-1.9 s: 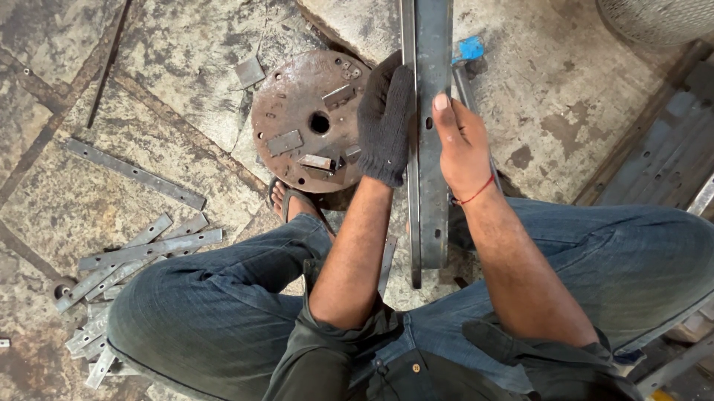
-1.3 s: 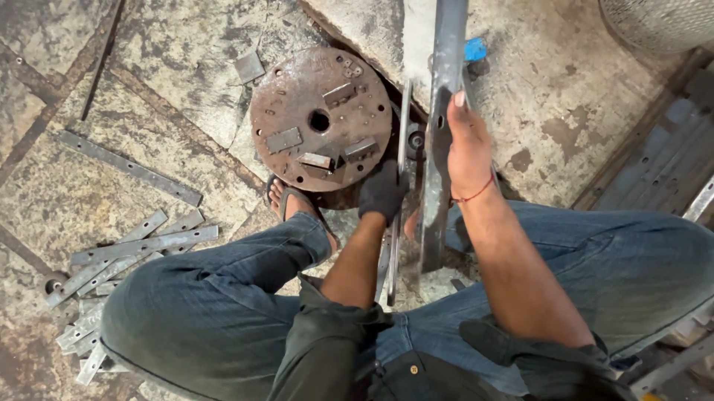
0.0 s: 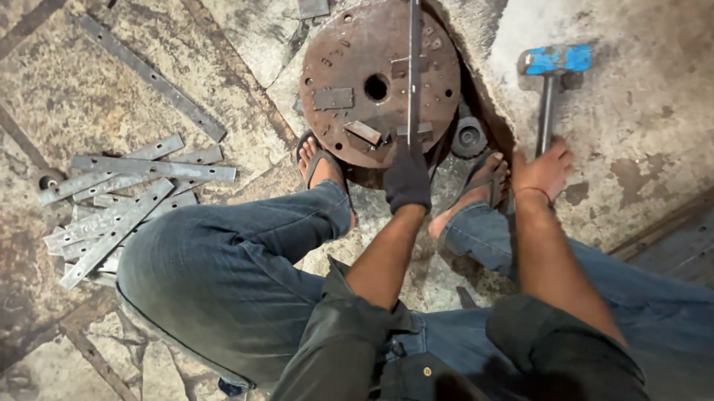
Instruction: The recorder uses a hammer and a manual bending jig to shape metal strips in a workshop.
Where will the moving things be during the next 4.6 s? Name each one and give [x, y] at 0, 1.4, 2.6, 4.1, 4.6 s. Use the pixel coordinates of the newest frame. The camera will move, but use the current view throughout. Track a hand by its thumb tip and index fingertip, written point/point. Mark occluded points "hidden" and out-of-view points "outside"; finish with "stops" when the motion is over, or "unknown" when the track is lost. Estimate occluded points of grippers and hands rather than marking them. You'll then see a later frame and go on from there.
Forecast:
blue-headed hammer: [549, 102] [468, 100] [648, 121] [457, 112] [503, 84]
flat metal strip with holes: [414, 72] [424, 75] [420, 91] [416, 83] [419, 85]
left hand: [420, 146]/[412, 148] [431, 153]/[429, 165] [437, 179]/[429, 187] [440, 165]/[434, 172] [437, 168]/[430, 174]
right hand: [520, 150]/[560, 138] [456, 156]/[474, 163] [538, 175]/[527, 157] [453, 174]/[456, 181] [484, 167]/[478, 169]

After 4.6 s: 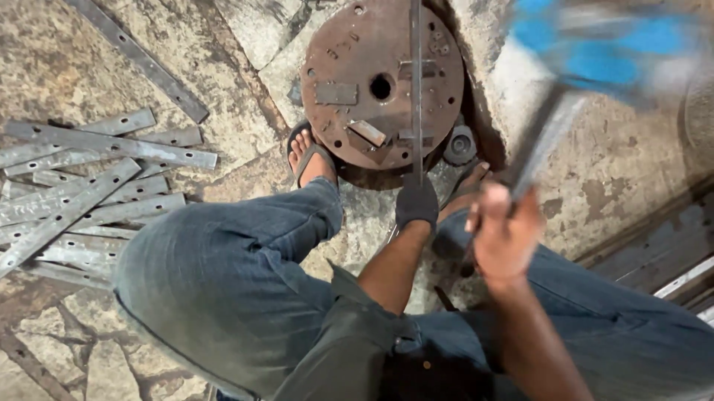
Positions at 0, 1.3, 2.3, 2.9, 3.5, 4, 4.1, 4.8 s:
blue-headed hammer: [554, 117] [649, 107] [574, 126] [704, 180] stops
flat metal strip with holes: [417, 91] [416, 92] [412, 88] [512, 109] [591, 135] [605, 139] [602, 132] [586, 131]
narrow steel straightedge bar: hidden hidden hidden [408, 231] [407, 227] [549, 128] [584, 139] [612, 163]
left hand: [426, 175]/[417, 180] [421, 173]/[414, 177] [423, 170]/[417, 176] [488, 206]/[483, 216] [406, 210]/[398, 205] [508, 142]/[498, 113] [539, 117]/[544, 86] [563, 114]/[569, 79]
right hand: [496, 187]/[484, 187] [567, 181]/[540, 178] [534, 155]/[551, 154] [510, 124]/[502, 122] [584, 147]/[579, 146] [593, 160]/[593, 156] [584, 162]/[589, 151] [567, 163]/[571, 152]

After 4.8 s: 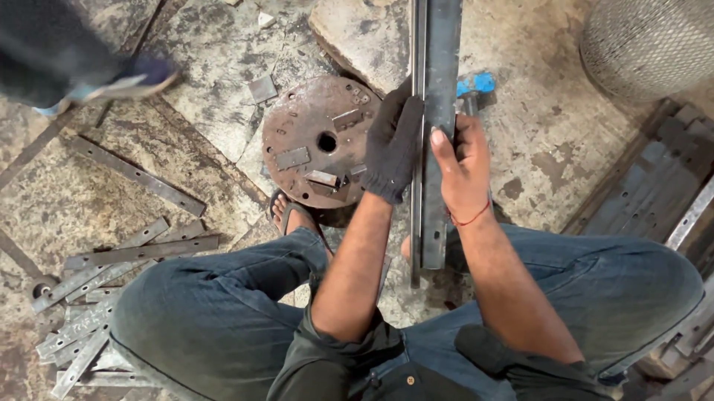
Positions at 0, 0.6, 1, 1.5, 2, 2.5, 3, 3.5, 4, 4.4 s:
flat metal strip with holes: [440, 109] [439, 114] [435, 113] [447, 110] [433, 113] [429, 117] [436, 117] [431, 124] stops
narrow steel straightedge bar: [417, 120] [418, 125] [416, 124] [400, 123] [413, 126] [411, 130] [402, 129] [410, 134] stops
left hand: [416, 104]/[416, 81] [412, 103]/[414, 81] [409, 104]/[412, 80] [390, 98]/[395, 78] [406, 104]/[408, 85] [404, 104]/[407, 83] [390, 95]/[396, 75] [402, 103]/[408, 84] [409, 107]/[412, 88] [410, 108]/[415, 88]
right hand: [437, 136]/[442, 128] [436, 133]/[441, 126] [431, 137]/[432, 126] [462, 124]/[443, 133] [431, 135]/[436, 122] [432, 133]/[434, 119] [441, 131]/[440, 108] [429, 137]/[433, 115] [432, 133]/[436, 110] [430, 132]/[436, 108]

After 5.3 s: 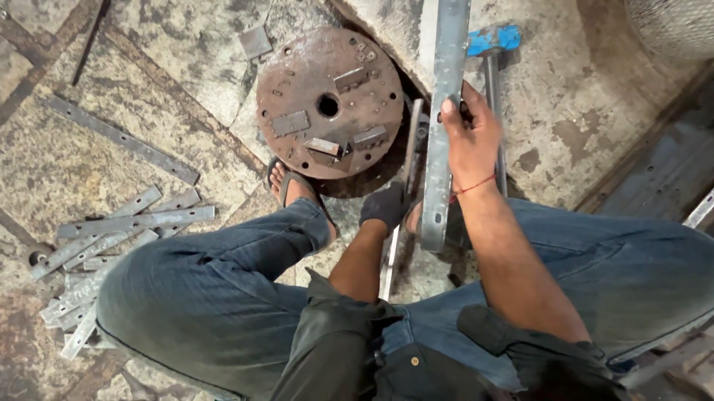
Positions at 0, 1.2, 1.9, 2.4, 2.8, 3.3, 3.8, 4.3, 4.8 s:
blue-headed hammer: [492, 80] [494, 74] [367, 100] [364, 103] [379, 81] [375, 74] [396, 61] [384, 49] [377, 63]
flat metal strip with holes: [446, 95] [368, 101] [365, 80] [377, 94] [372, 101] [363, 84] [373, 98] [376, 98] [368, 83]
narrow steel straightedge bar: [403, 200] hidden hidden hidden hidden hidden [404, 163] stops
left hand: [409, 193]/[400, 193] [396, 168]/[392, 176] [393, 139]/[392, 147] [407, 167]/[402, 178] [408, 179]/[404, 179] [393, 145]/[393, 152] [424, 177]/[407, 179] [407, 182]/[406, 190] [398, 154]/[400, 160]
right hand: [444, 103]/[453, 81] [492, 121]/[513, 109] [386, 142]/[406, 134] [397, 143]/[409, 149] [391, 136]/[416, 125] [385, 127]/[399, 133] [403, 121]/[409, 129] [397, 109]/[404, 114] [394, 129]/[405, 139]

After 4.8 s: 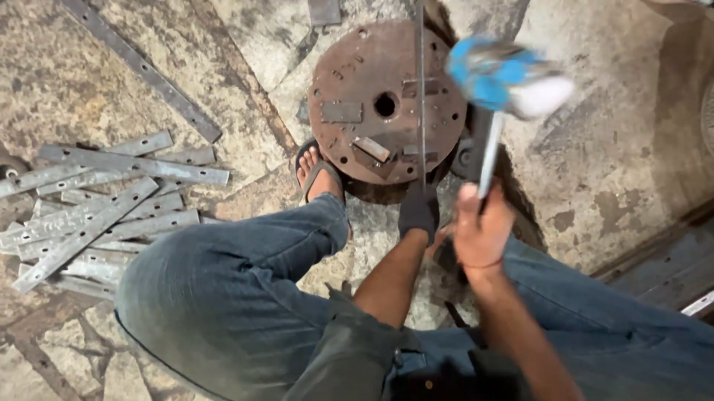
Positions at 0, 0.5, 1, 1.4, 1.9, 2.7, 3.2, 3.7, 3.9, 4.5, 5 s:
blue-headed hammer: [494, 128] [460, 144] [453, 151] [447, 135] [497, 148] [572, 141] [611, 161] stops
flat metal strip with holes: [422, 100] [416, 84] [414, 85] [417, 111] [420, 126] [422, 109] [514, 129] [574, 146] [579, 154] [582, 166] [552, 165]
narrow steel straightedge bar: [431, 195] [431, 195] [431, 195] [431, 195] [431, 195] [431, 195] [431, 195] [407, 236] [407, 239] [503, 131] [511, 151]
left hand: [429, 185]/[426, 188] [431, 166]/[425, 171] [423, 169]/[416, 178] [426, 199]/[420, 206] [445, 225]/[429, 218] [443, 179]/[446, 193] [490, 209]/[490, 223] [419, 226]/[409, 220] [420, 227]/[412, 220] [513, 137]/[516, 102] [541, 120]/[547, 78]
right hand: [467, 188]/[463, 192] [448, 198]/[444, 208] [445, 195]/[450, 201] [441, 174]/[449, 184] [462, 181]/[457, 192] [539, 172]/[557, 164] [531, 140]/[498, 129] [568, 160]/[564, 152] [570, 171]/[581, 159] [572, 185]/[610, 149] [543, 184]/[576, 142]

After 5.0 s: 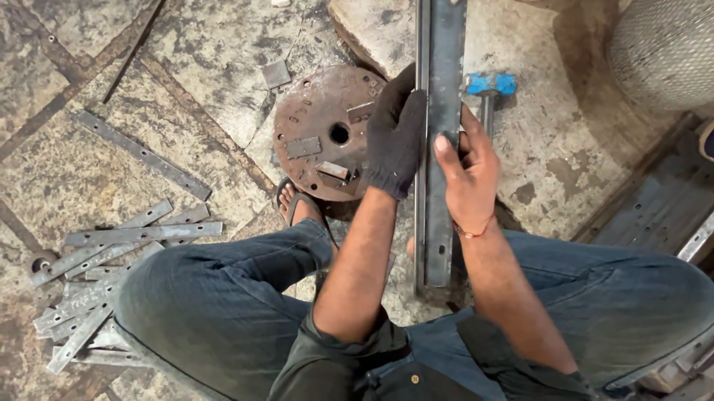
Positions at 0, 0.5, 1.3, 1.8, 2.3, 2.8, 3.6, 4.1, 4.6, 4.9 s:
flat metal strip with holes: [444, 125] [443, 128] [442, 127] [464, 128] [443, 131] [445, 129] [442, 129] [448, 123] [443, 122] [451, 131]
narrow steel straightedge bar: [422, 128] [423, 137] [424, 135] [415, 131] [427, 134] [430, 133] [428, 136] [441, 125] [437, 127] [440, 141]
left hand: [420, 95]/[417, 67] [420, 97]/[416, 71] [418, 97]/[415, 71] [405, 92]/[404, 68] [419, 96]/[418, 72] [422, 99]/[419, 76] [419, 98]/[418, 74] [438, 106]/[423, 72] [435, 107]/[427, 68] [442, 104]/[437, 67]
right hand: [440, 140]/[457, 103] [438, 141]/[454, 103] [438, 142]/[452, 105] [474, 136]/[460, 123] [442, 133]/[455, 106] [445, 133]/[458, 104] [446, 133]/[453, 104] [437, 139]/[451, 109] [449, 136]/[454, 106] [456, 137]/[460, 106]

